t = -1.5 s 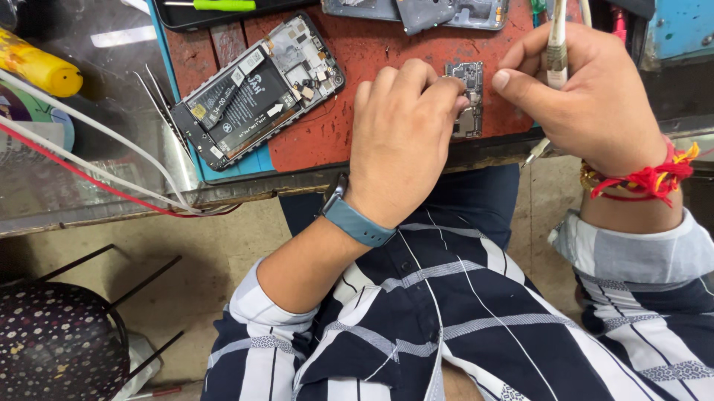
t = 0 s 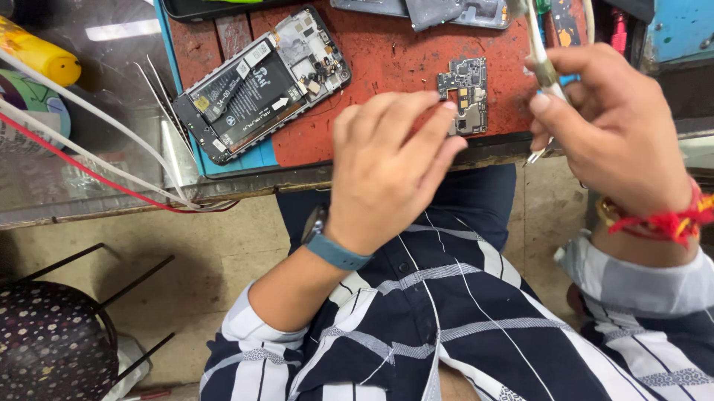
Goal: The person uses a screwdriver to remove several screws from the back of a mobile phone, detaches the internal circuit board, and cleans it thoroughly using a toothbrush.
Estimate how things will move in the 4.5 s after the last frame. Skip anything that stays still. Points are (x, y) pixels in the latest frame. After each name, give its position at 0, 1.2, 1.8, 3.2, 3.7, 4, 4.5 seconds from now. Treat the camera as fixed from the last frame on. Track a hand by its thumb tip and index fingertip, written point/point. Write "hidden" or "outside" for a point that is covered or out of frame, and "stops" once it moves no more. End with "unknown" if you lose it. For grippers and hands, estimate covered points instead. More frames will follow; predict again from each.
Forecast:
small phone circuit board: (465, 97) (466, 106) (435, 109) (421, 108) stops
white toothbrush: (547, 74) (509, 140) (526, 162) (483, 150) (477, 131) (486, 134) (489, 136)
left hand: (457, 143)/(447, 105) (474, 149)/(450, 57) (441, 157)/(423, 70) (429, 152)/(394, 52) (429, 153)/(401, 55) stops
right hand: (539, 102)/(538, 72) (517, 182)/(501, 137) (534, 200)/(517, 151) (500, 186)/(475, 137) (489, 165)/(465, 124) (496, 171)/(474, 123) (507, 171)/(486, 128)

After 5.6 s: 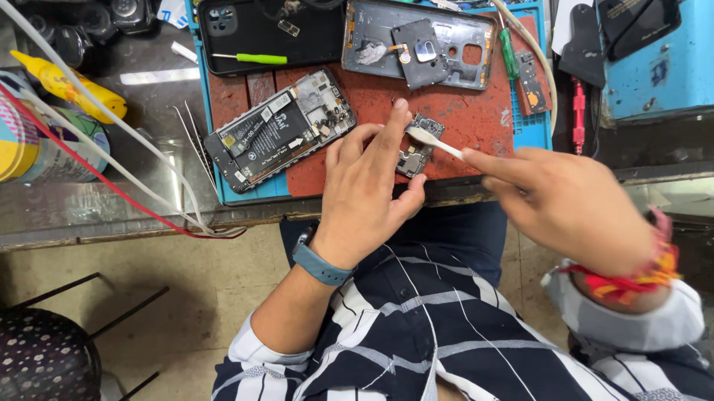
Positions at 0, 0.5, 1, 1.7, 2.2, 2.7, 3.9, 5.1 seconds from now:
white toothbrush: (471, 159) (478, 162) (478, 161) (489, 165) (471, 153) (479, 160) (487, 172) (473, 164)
left hand: (419, 182)/(400, 101) (420, 179)/(398, 99) (422, 179)/(391, 97) (410, 178)/(400, 95) (407, 174)/(397, 98) (409, 176)/(398, 102) (401, 165)/(383, 89) (401, 169)/(393, 99)
right hand: (487, 187)/(466, 154) (499, 188)/(475, 155) (492, 185)/(468, 152) (507, 193)/(484, 157) (490, 183)/(470, 149) (495, 188)/(474, 153) (504, 197)/(479, 161) (489, 194)/(464, 157)

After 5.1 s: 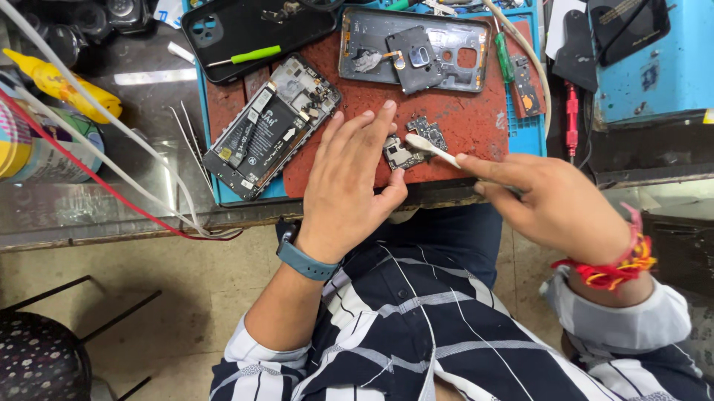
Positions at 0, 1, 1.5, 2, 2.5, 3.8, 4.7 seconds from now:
white toothbrush: (469, 168) (486, 122) (480, 170) (476, 169) (491, 171) (503, 185) (461, 173)
left hand: (398, 173)/(390, 104) (402, 173)/(395, 108) (410, 173)/(393, 107) (408, 171)/(390, 106) (413, 174)/(397, 109) (426, 191)/(407, 124) (421, 185)/(399, 111)
right hand: (484, 197)/(460, 161) (490, 156)/(482, 117) (494, 193)/(473, 160) (489, 196)/(472, 161) (501, 198)/(483, 161) (518, 214)/(507, 176) (474, 203)/(455, 163)

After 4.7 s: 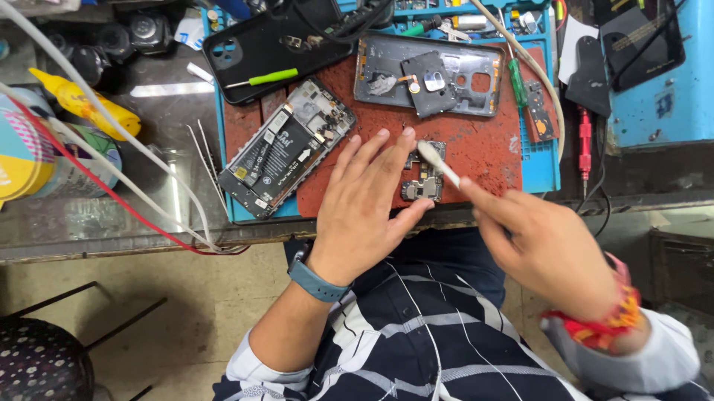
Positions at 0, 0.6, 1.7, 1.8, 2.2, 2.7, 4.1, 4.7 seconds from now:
white toothbrush: (469, 192) (471, 207) (505, 189) (506, 187) (506, 176) (484, 203) (529, 204) (508, 115)
left hand: (429, 204)/(409, 132) (430, 203)/(408, 128) (435, 203)/(412, 132) (435, 204)/(413, 134) (435, 206)/(411, 136) (433, 205)/(411, 135) (433, 205)/(412, 137) (437, 207)/(417, 144)
right hand: (482, 222)/(463, 182) (484, 236)/(460, 197) (514, 217)/(501, 180) (515, 216)/(507, 177) (508, 213)/(506, 163) (501, 234)/(480, 192) (534, 241)/(533, 199) (512, 146)/(507, 111)

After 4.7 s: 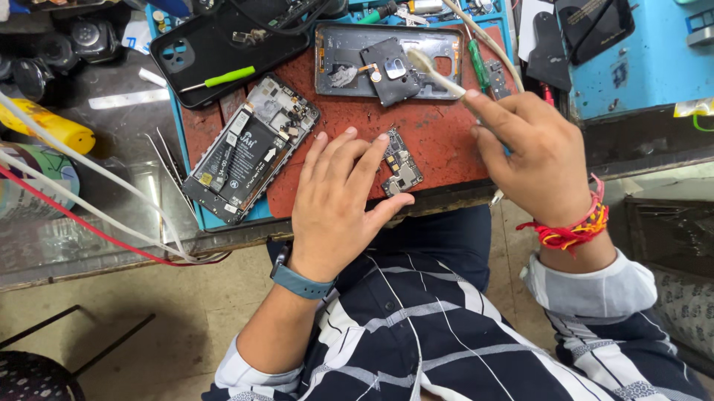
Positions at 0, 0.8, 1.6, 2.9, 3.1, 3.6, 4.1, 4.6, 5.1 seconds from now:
white toothbrush: (470, 99) (478, 117) (482, 110) stops
green-handled soldering iron: hidden hidden hidden (629, 40) (569, 97) (614, 116) (601, 117) (493, 156) (470, 140)
right hand: (479, 130)/(469, 95) (492, 134)/(496, 107) outside (624, 34)/(646, 27) (574, 92)/(590, 92) (618, 120)/(633, 124) (612, 120)/(616, 118) (481, 170)/(481, 163) (455, 154)/(454, 144)

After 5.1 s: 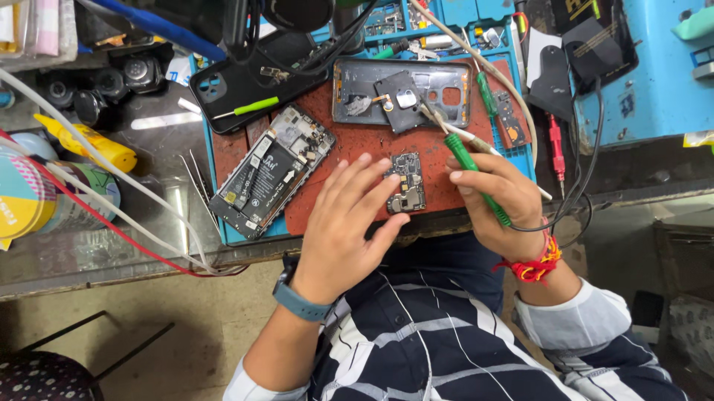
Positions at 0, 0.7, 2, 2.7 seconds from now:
opened phone with exposed battery: (272, 172) (273, 168) (365, 84) (353, 88)
green-handled soldering iron: (472, 168) (474, 167) (507, 143) (471, 179)
left hand: (402, 219)/(391, 174) (289, 205)/(230, 143) (353, 142)/(336, 92) (251, 198)/(213, 171)
right hand: (458, 181)/(456, 171) (458, 177)/(457, 170) (489, 164)/(494, 142) (464, 192)/(466, 170)

